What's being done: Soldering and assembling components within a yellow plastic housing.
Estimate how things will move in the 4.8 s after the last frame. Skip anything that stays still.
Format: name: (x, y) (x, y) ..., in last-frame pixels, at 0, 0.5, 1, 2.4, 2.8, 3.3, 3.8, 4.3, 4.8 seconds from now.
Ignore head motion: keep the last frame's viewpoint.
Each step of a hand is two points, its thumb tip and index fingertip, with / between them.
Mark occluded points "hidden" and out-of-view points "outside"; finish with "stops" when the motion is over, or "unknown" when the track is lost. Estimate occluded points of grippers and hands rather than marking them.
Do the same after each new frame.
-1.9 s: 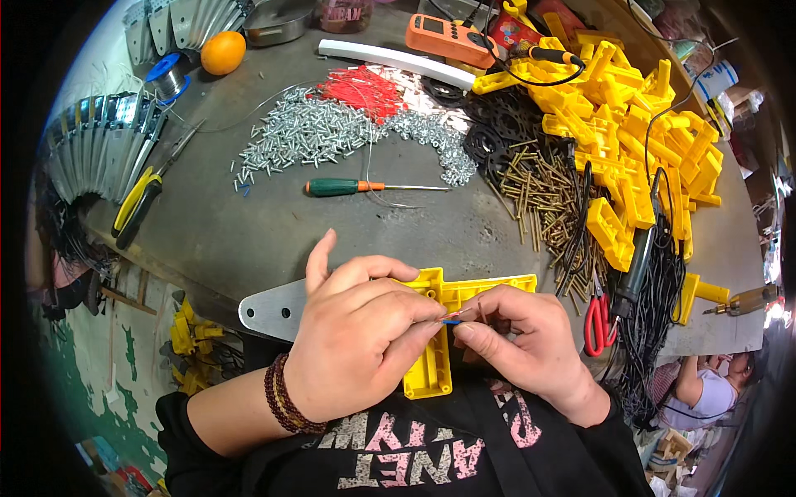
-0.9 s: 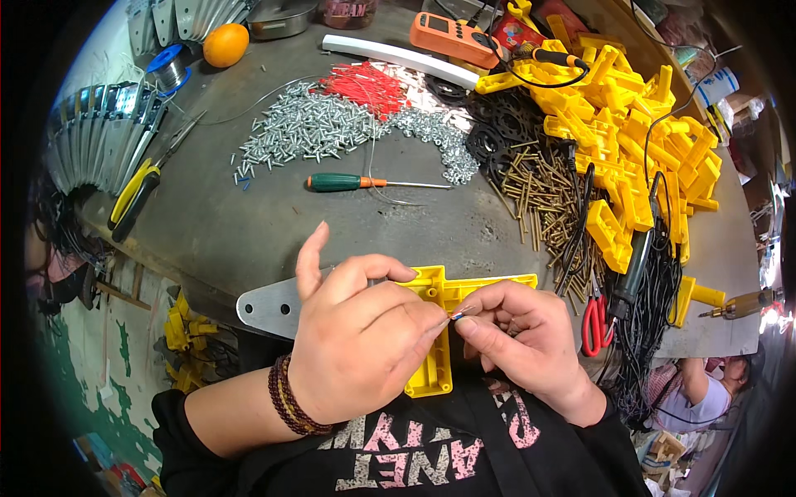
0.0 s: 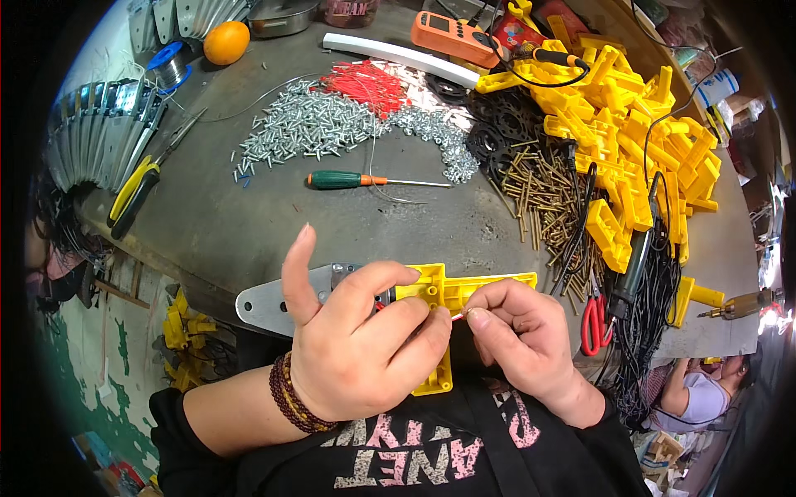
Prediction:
yellow housing half with metal plate: (433, 291) (432, 289) (429, 293) (431, 307) (427, 315) (421, 309) (438, 324) (442, 330) (443, 332)
black power cord: (576, 242) (574, 245) (575, 256) (553, 297) (548, 305) (549, 304) (574, 260) (560, 285) (557, 293)
left hand: (426, 326)/(431, 325) (434, 323)/(439, 316) (427, 353)/(440, 345) (424, 340)/(424, 340) (408, 338)/(407, 305) (388, 353)/(396, 345) (417, 316)/(426, 307) (432, 307)/(443, 298) (436, 313)/(450, 287)
right hand: (472, 317)/(468, 318) (464, 324)/(470, 318) (474, 353)/(476, 344) (458, 357)/(467, 344) (451, 384)/(464, 374) (427, 346)/(440, 338) (484, 348)/(499, 334) (472, 391)/(482, 362) (467, 381)/(470, 367)

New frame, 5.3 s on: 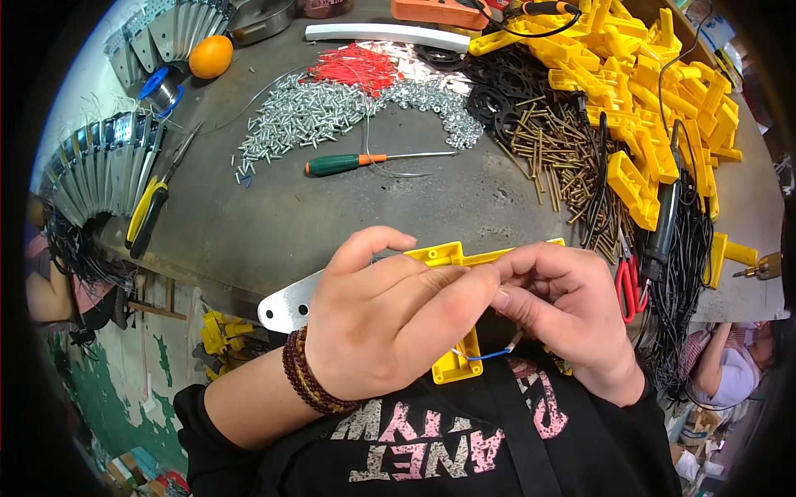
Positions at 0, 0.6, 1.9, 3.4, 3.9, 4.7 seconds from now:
yellow housing half with metal plate: (448, 261) (447, 259) (450, 254) (386, 253) stops
black power cord: (595, 224) (595, 225) (596, 206) (561, 266) stops
black and orange soldering iron: (540, 7) (540, 7) (540, 7) (569, 3) (567, 176) (544, 177)
thin solder wire: (367, 137) (367, 137) (367, 137) (411, 178) (286, 177) (312, 175)
left hand: (460, 298)/(484, 275) (457, 302)/(480, 283) (459, 300)/(462, 288) (375, 183)/(373, 174) (340, 288)/(359, 280) (350, 287)/(370, 280)
right hand: (492, 298)/(491, 283) (490, 292)/(492, 289) (487, 294)/(491, 279) (567, 2)/outside (650, 102)/(602, 93) (643, 108)/(589, 97)

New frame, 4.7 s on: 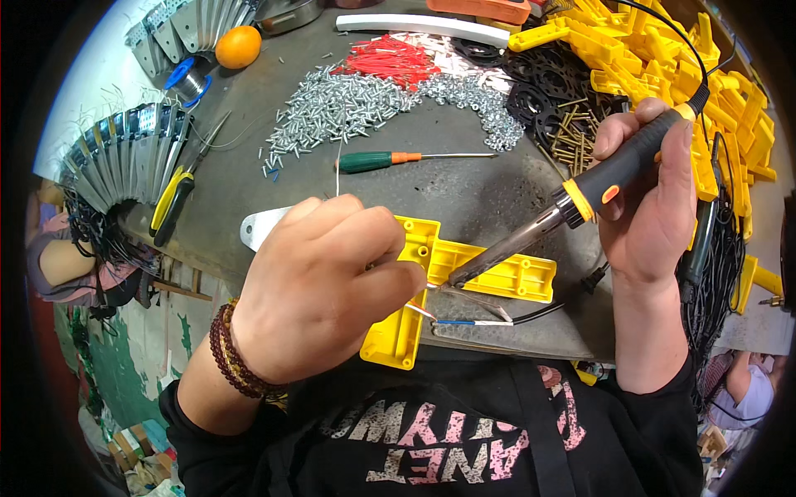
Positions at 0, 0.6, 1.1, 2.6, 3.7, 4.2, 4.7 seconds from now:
yellow housing half with metal plate: (417, 255) (417, 255) (417, 255) (417, 255) (429, 273) (428, 271) (432, 281)
black power cord: (595, 277) (595, 277) (595, 277) (595, 277) (638, 196) (629, 184) (636, 164)
black and orange soldering iron: (587, 196) (604, 200) (574, 215) (635, 2) outside stops
thin solder wire: (338, 174) (331, 185) (341, 195) (407, 136) stops
left hand: (374, 292)/(395, 287) (376, 303)/(389, 298) (376, 329)/(395, 319) (358, 249)/(368, 215) (424, 318)/(412, 310) (424, 322)/(406, 315) (425, 296)/(413, 270)
right hand: (692, 123)/(636, 105) (707, 129)/(655, 102) (675, 124)/(621, 113) (642, 3)/outside (516, 306)/(535, 287) (506, 306)/(522, 286) (547, 294)/(557, 282)

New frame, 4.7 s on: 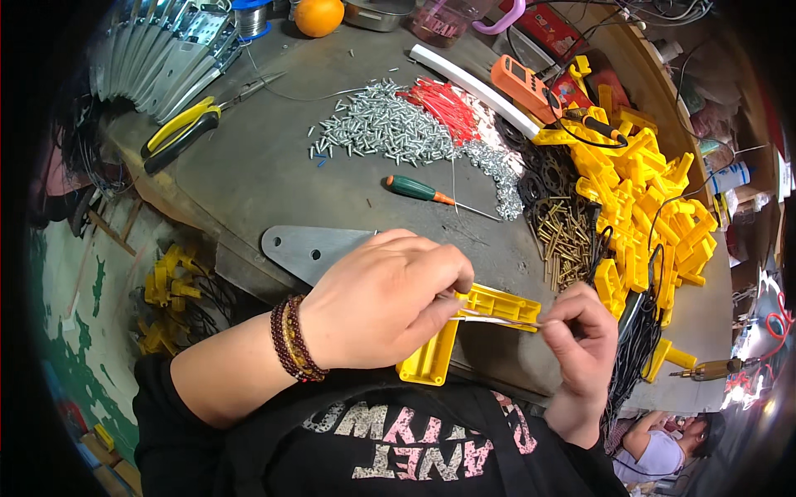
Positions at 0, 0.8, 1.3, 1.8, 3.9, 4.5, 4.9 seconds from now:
yellow housing half with metal plate: (460, 302) (454, 316) (450, 315) (452, 316) hidden (448, 284) (435, 295)
black power cord: (599, 255) (594, 266) (595, 268) (594, 266) hidden (528, 349) (492, 316)
left hand: (448, 313)/(450, 289) (435, 307)/(449, 297) (428, 291)/(441, 287) (435, 292)/(450, 287) (575, 361)/(602, 228) (475, 375)/(499, 345) (433, 370)/(435, 357)
right hand: (533, 327)/(539, 321) (496, 323)/(502, 310) (493, 317)/(500, 306) (522, 323)/(518, 290) (490, 327)/(455, 370) (544, 345)/(549, 306) (511, 330)/(522, 313)

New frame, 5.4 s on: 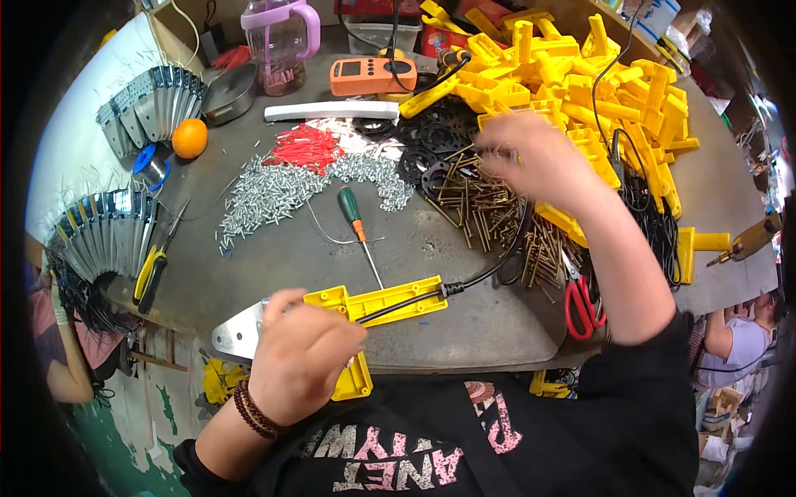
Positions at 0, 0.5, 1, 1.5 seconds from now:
black power cord: (455, 288) (456, 284) (460, 287) (433, 295)
yellow housing cover half: (429, 97) (538, 105) (511, 366) (527, 311)
left hand: (354, 357)/(360, 341) (351, 339)/(342, 312) (353, 342)/(345, 314) (345, 332)/(342, 314)
right hand: (489, 165)/(488, 146) (590, 105)/(592, 83) (513, 418)/(491, 380) (455, 315)/(463, 248)

